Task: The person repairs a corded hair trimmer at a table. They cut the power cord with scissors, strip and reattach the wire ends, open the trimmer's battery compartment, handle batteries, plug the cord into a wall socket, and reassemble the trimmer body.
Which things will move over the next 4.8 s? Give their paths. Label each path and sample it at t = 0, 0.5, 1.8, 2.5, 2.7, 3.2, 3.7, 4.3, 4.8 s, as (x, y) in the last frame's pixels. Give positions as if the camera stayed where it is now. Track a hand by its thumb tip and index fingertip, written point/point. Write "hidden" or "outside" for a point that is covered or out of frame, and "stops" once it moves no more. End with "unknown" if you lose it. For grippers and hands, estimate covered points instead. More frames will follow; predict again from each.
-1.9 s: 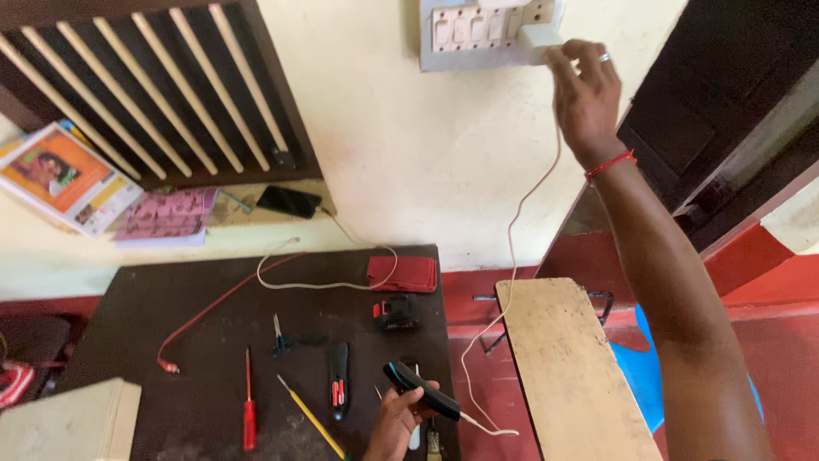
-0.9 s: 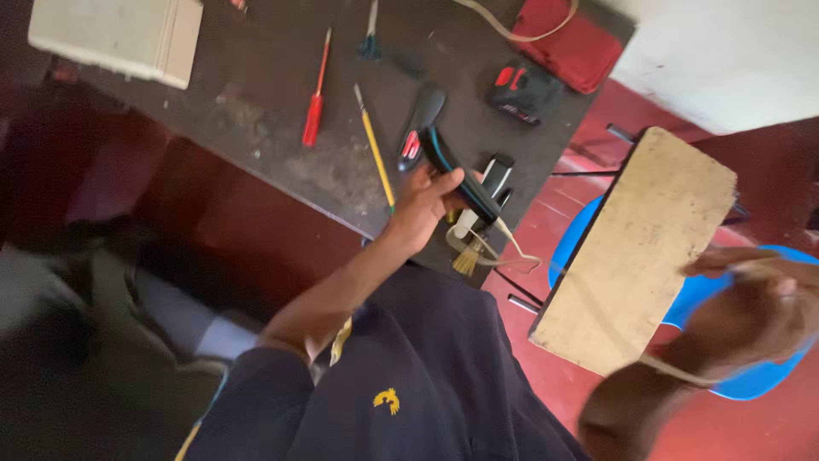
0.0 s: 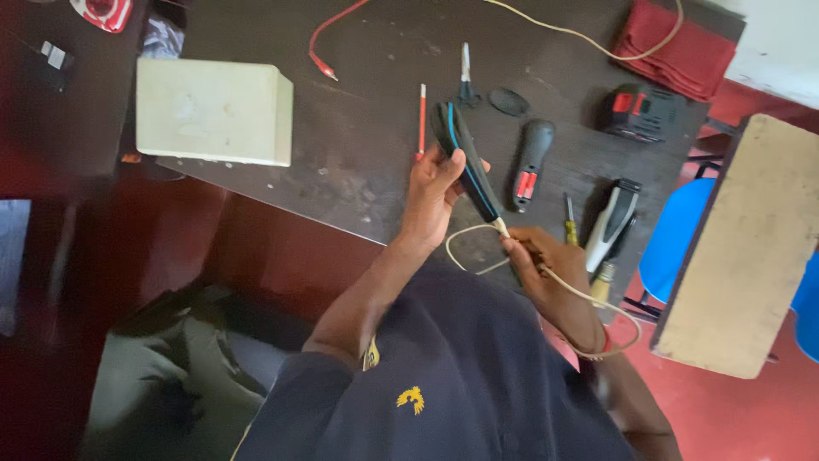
black and blue hair trimmer: (467, 160) (445, 154) (380, 133) (373, 145) stops
short white USB cable: (589, 298) (533, 317) (528, 279) (506, 116) (502, 23) outside outside outside outside
long beige phone charging cable: (601, 49) (601, 49) (601, 49) (601, 49) (601, 49) (601, 49) (601, 49) (577, 48) (624, 63)
left hand: (459, 153)/(469, 147) (424, 135)/(433, 140) (399, 135)/(377, 111) (478, 172)/(483, 194) (448, 74)/(456, 91) outside outside outside (577, 157)/(589, 142)
right hand: (509, 244)/(509, 236) (465, 243)/(470, 237) (507, 203)/(498, 207) (547, 175)/(565, 164) (508, 170)/(523, 145) (490, 189)/(492, 180) (495, 202)/(500, 196) (498, 220)/(501, 215) (643, 150)/(657, 137)

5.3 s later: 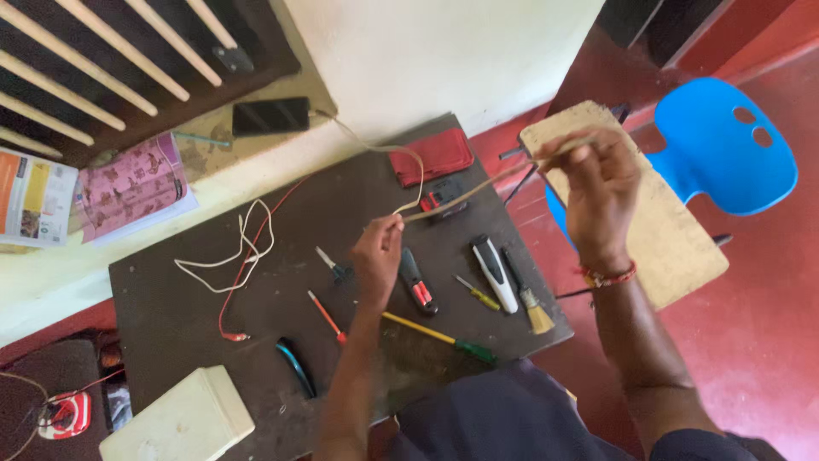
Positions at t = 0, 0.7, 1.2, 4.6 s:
long beige phone charging cable: (416, 192) (522, 46) (526, 67) (343, 136)
left hand: (399, 226)/(398, 217) (444, 211)/(434, 200) (448, 231)/(440, 228) (296, 179)/(272, 170)
right hand: (573, 152)/(574, 136) outside outside (387, 4)/(416, 21)

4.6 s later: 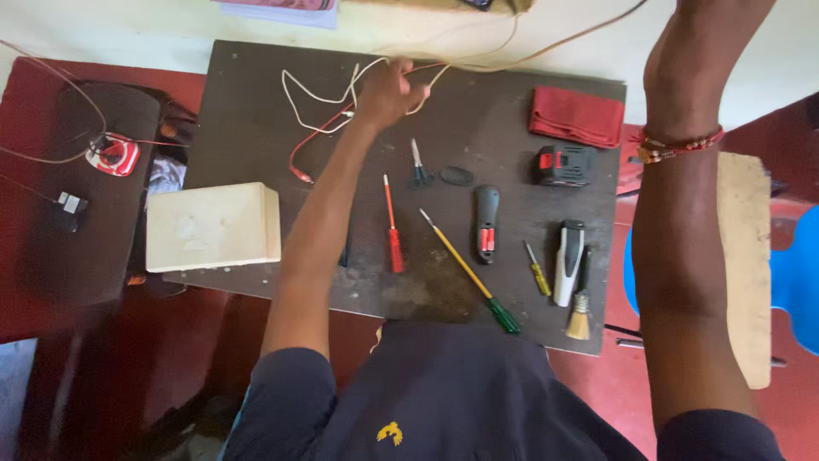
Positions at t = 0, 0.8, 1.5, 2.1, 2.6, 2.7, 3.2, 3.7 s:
long beige phone charging cable: (493, 67) (453, 100) (369, 100) stops
white charger adapter: hidden (483, 89) (469, 114) stops
red cable: (326, 125) (326, 125) (326, 125) (385, 103) (422, 87) (435, 77) (502, 66) (505, 112)
left hand: (427, 89)/(409, 63) (424, 75)/(425, 66) (373, 116)/(364, 119) (372, 120)/(361, 95) (339, 97)/(338, 95) (334, 95)/(335, 91) (339, 105)/(320, 77) (443, 88)/(455, 93)
right hand: outside (474, 102)/(496, 87) (453, 93)/(448, 71) (412, 80)/(406, 76) (476, 67)/(470, 61) (503, 59)/(495, 52) (592, 46)/(588, 41) (576, 100)/(576, 89)

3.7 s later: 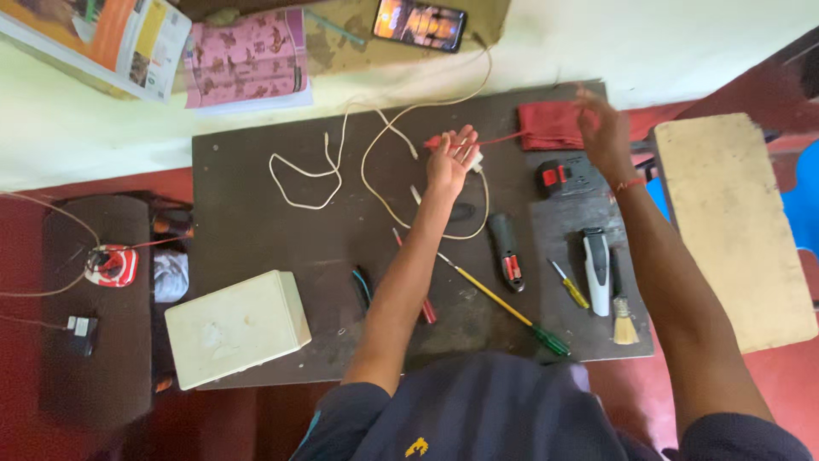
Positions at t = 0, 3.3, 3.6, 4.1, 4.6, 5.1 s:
red cable: (512, 136) outside outside (782, 140) stops
left hand: (443, 126)/(455, 127) (649, 242)/(634, 229) (644, 255)/(631, 245) (616, 302)/(601, 296) (594, 364)/(582, 354) (549, 429)/(540, 424)
right hand: (581, 110)/(579, 99) outside unknown

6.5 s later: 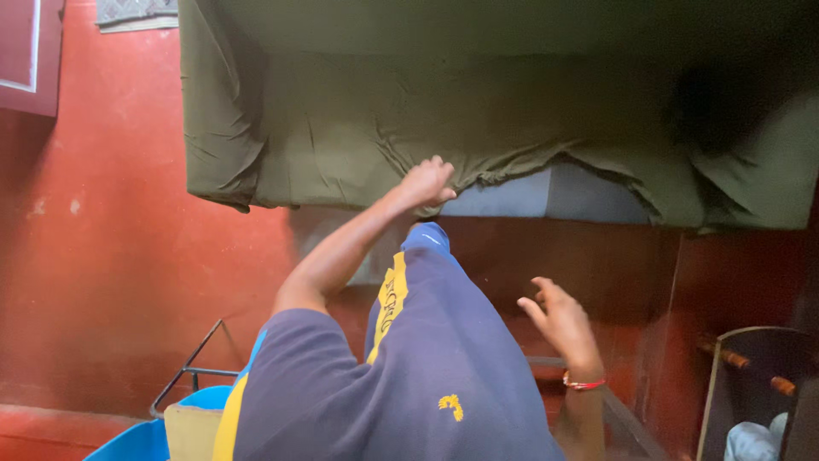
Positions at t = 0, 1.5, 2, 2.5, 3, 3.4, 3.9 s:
slim black remote control: hidden hidden hidden (530, 327) (530, 357) (522, 350) (568, 409)
left hand: (453, 195)/(446, 173) (429, 174)/(407, 169) (431, 183)/(410, 174) (373, 61)/(359, 51) (453, 103)/(447, 81) (491, 341)/(492, 331) (522, 279)/(501, 283)

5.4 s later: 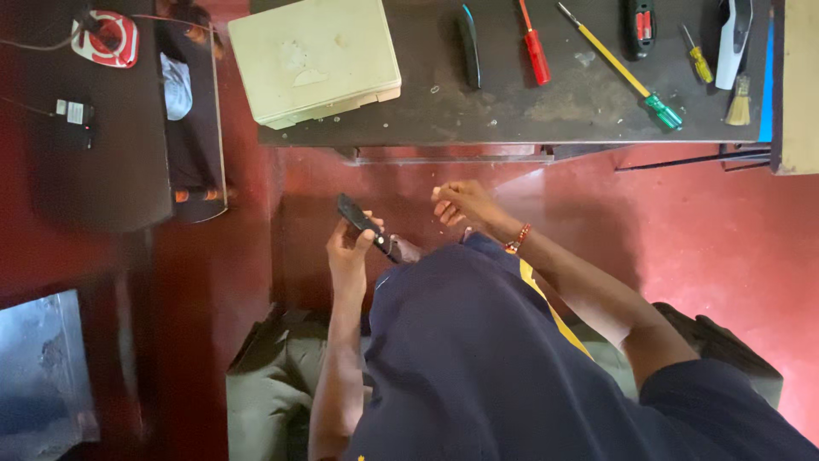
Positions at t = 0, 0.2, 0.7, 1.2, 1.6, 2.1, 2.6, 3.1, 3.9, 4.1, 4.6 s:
slim black remote control: (369, 228) (358, 224) (408, 200) (516, 176) (615, 143) (628, 122) (575, 109) (355, 133) (521, 83) (535, 56) outside
left hand: (373, 230)/(369, 214) (356, 222)/(360, 211) (397, 184)/(421, 188) (507, 157)/(524, 160) (612, 130)/(626, 130) (619, 100)/(637, 110) (544, 81)/(581, 89) (301, 137)/(344, 116) (506, 53)/(519, 51) (538, 31)/(541, 33) outside
right hand: (439, 191)/(435, 203) (427, 201)/(426, 211) (468, 212)/(469, 218) (586, 180)/(582, 178) (640, 158)/(636, 157) (626, 155)/(621, 152) (610, 129)/(603, 129) (512, 165)/(506, 156) (559, 102)/(556, 88) (553, 110)/(557, 78) outside

